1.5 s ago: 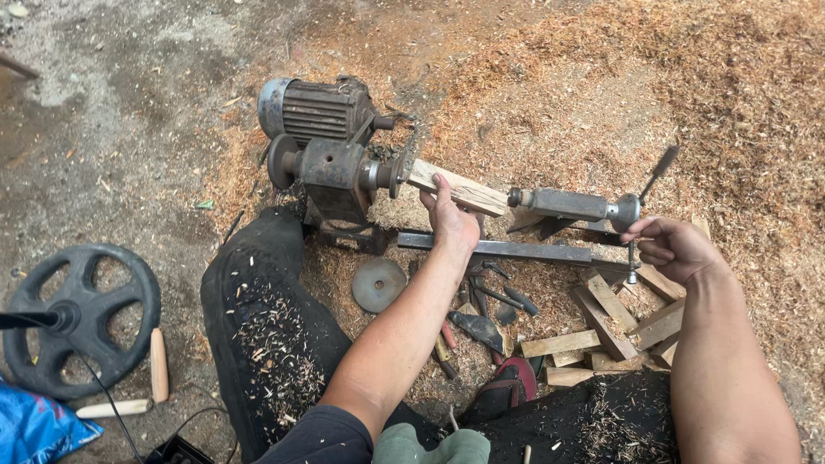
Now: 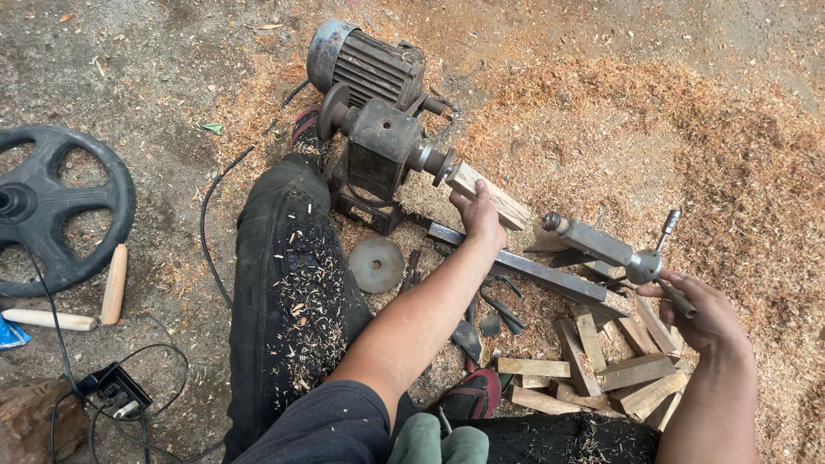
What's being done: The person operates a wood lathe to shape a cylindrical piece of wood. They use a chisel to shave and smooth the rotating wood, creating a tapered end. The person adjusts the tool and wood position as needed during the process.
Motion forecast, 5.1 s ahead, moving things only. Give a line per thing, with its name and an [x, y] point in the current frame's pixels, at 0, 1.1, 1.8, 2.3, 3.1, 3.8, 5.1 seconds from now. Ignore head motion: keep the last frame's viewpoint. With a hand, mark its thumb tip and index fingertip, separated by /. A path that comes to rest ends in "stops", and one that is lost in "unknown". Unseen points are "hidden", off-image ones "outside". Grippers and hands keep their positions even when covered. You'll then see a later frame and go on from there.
pale wooden workpiece: [490, 196] [494, 204] [501, 202] [496, 204] [500, 200] [500, 200] [527, 208]
metal tailstock crank wheel: [644, 267] [646, 275] [650, 279] [651, 278] [657, 278] [655, 275] [654, 282]
left hand: [480, 184]/[452, 191] [468, 190]/[460, 190] [472, 187]/[469, 190] [468, 189]/[463, 191] [470, 187]/[469, 191] [471, 184]/[468, 187] [645, 292]/[644, 236]
right hand: [681, 279]/[658, 275] [651, 279]/[639, 268] [684, 280]/[656, 287] [736, 272]/[697, 259] [729, 266]/[706, 256] [733, 276]/[702, 267] [658, 311]/[647, 317]

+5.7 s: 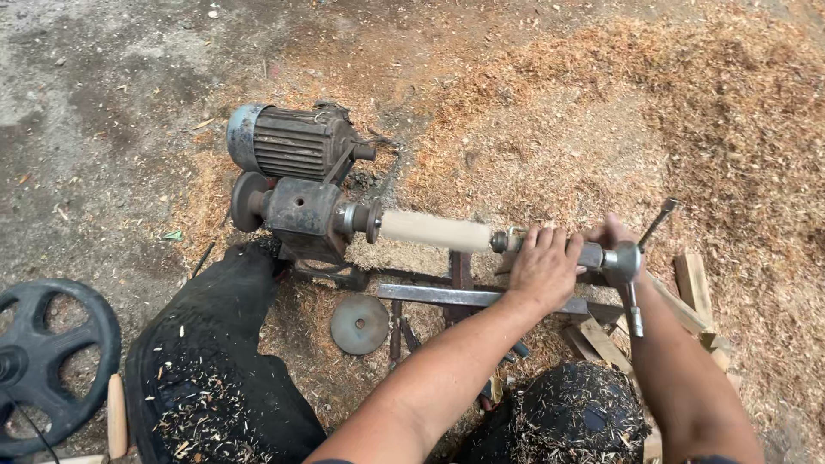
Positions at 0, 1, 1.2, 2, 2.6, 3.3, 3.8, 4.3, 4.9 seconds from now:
left hand: [574, 260]/[573, 233] [568, 264]/[580, 237] [578, 263]/[589, 237] [566, 270]/[582, 243] [566, 264]/[575, 237] [571, 263]/[576, 233] [568, 260]/[578, 232] [571, 263]/[582, 236] [575, 265]/[585, 237]
right hand: [584, 223]/[573, 236] [621, 314]/[617, 314] [688, 246]/[696, 262] [660, 301]/[654, 295] [590, 199]/[577, 212] [672, 238]/[674, 254] [590, 209]/[580, 218] [671, 272]/[683, 262] [579, 230]/[578, 236]

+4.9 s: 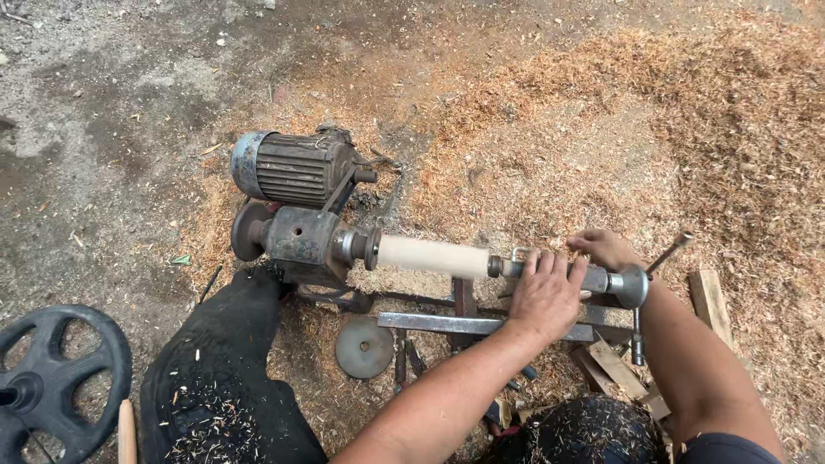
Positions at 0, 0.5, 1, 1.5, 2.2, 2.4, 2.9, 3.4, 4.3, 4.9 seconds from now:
long metal tool rest: [483, 326] [483, 326] [483, 326] [483, 326] [483, 326] [483, 326] [483, 326] [483, 326] [480, 284] [482, 290]
dark-handled locking lever: [526, 370] [526, 370] [526, 370] [526, 370] [526, 370] [526, 370] [526, 370] [511, 349] [487, 316] [491, 317]
left hand: [567, 283]/[577, 254] [568, 285]/[581, 255] [563, 286]/[573, 256] [582, 287]/[577, 253] [568, 288]/[576, 259] [559, 289]/[573, 258] [561, 278]/[575, 249] [538, 376]/[535, 358] [467, 303]/[454, 302] [470, 306]/[458, 299]
right hand: [577, 241]/[578, 247] [654, 320]/[643, 331] [613, 181]/[623, 191] [633, 239]/[610, 269] [670, 224]/[671, 224] [599, 202]/[602, 204] [620, 267]/[596, 288] [585, 347]/[606, 356] [481, 344]/[489, 339] [484, 343]/[492, 336]

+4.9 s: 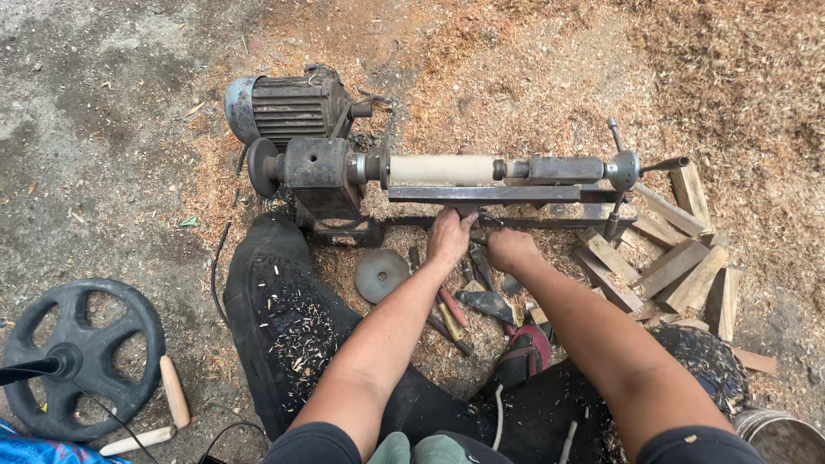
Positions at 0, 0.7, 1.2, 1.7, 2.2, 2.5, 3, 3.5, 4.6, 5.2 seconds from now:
dark-handled locking lever: [494, 224] [515, 260] stops
yellow-handled chisel: [442, 308] [442, 308] [442, 308] [442, 308] [442, 308] [446, 273] [470, 257] [474, 253] [404, 243] [389, 246]
left hand: [474, 213]/[461, 212] [462, 225]/[453, 214] [424, 252]/[409, 248] [410, 248]/[402, 244] [421, 246]/[412, 239] [410, 258]/[406, 263] [472, 206]/[480, 223] [470, 196]/[488, 214] [413, 192]/[430, 208] [391, 194]/[411, 209]
right hand: [490, 248]/[496, 242] [485, 252]/[502, 247] [473, 277]/[493, 262] [441, 281]/[455, 271] [435, 294]/[454, 276] [447, 265]/[454, 275] [477, 232]/[466, 239] [475, 220]/[467, 229] [414, 211]/[407, 219] [395, 212]/[385, 224]

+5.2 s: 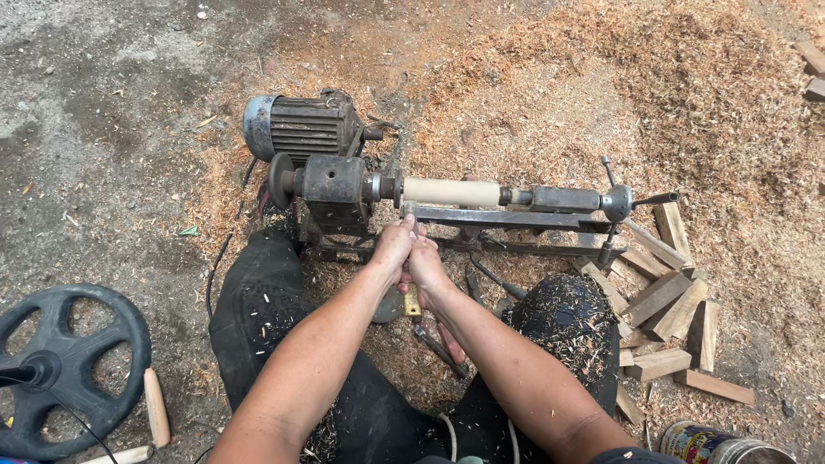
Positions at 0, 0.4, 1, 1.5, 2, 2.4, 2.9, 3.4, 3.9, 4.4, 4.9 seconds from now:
yellow-handled chisel: [411, 263] [439, 264] [479, 268] [485, 268] [463, 263] [436, 262] [412, 262] [410, 261] [441, 262] stops
left hand: [405, 214]/[423, 230] [434, 215]/[450, 230] [473, 218]/[490, 238] [482, 217]/[497, 236] [455, 216]/[471, 232] [432, 214]/[448, 229] [411, 215]/[427, 231] [406, 214]/[422, 229] [427, 216]/[445, 230] [432, 214]/[448, 230] [440, 216]/[457, 232]
right hand: [410, 232]/[399, 243] [440, 239]/[429, 245] [480, 242]/[473, 249] [488, 239]/[473, 248] [461, 235]/[446, 245] [437, 240]/[423, 247] [417, 235]/[400, 246] [412, 231]/[397, 238] [440, 233]/[429, 250] [440, 239]/[428, 252] [446, 239]/[435, 251]

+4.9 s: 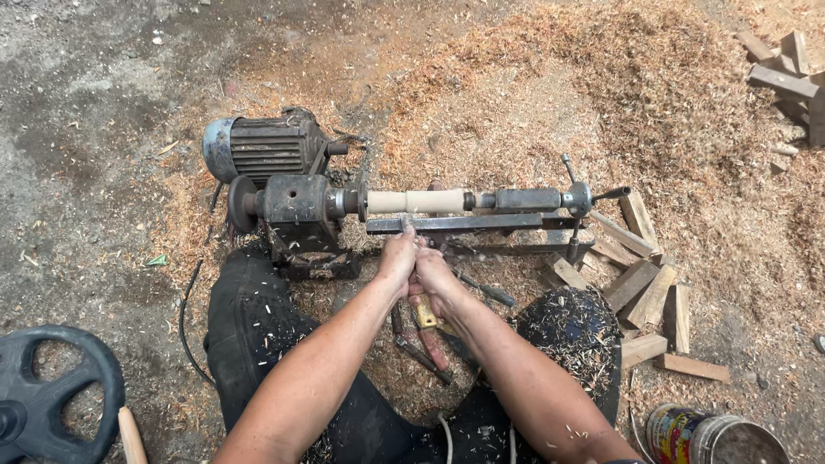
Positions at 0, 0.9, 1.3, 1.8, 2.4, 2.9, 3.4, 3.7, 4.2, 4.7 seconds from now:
yellow-handled chisel: [416, 272] [422, 267] [422, 268] [430, 266] [441, 269] [443, 265] [448, 266] [447, 265] [457, 265] [463, 266]
left hand: [407, 226]/[425, 240] [414, 228]/[427, 246] [421, 221]/[433, 240] [426, 222]/[437, 244] [440, 230]/[450, 245] [443, 235]/[452, 247] [441, 230]/[453, 245] [443, 222]/[454, 238] [452, 227]/[465, 244] [457, 222]/[472, 240]
right hand: [414, 249]/[404, 261] [425, 243]/[409, 258] [427, 249]/[410, 261] [432, 247]/[417, 260] [442, 250]/[428, 262] [442, 254]/[429, 262] [448, 244]/[436, 255] [448, 247]/[438, 253] [458, 246]/[446, 255] [461, 239]/[453, 259]

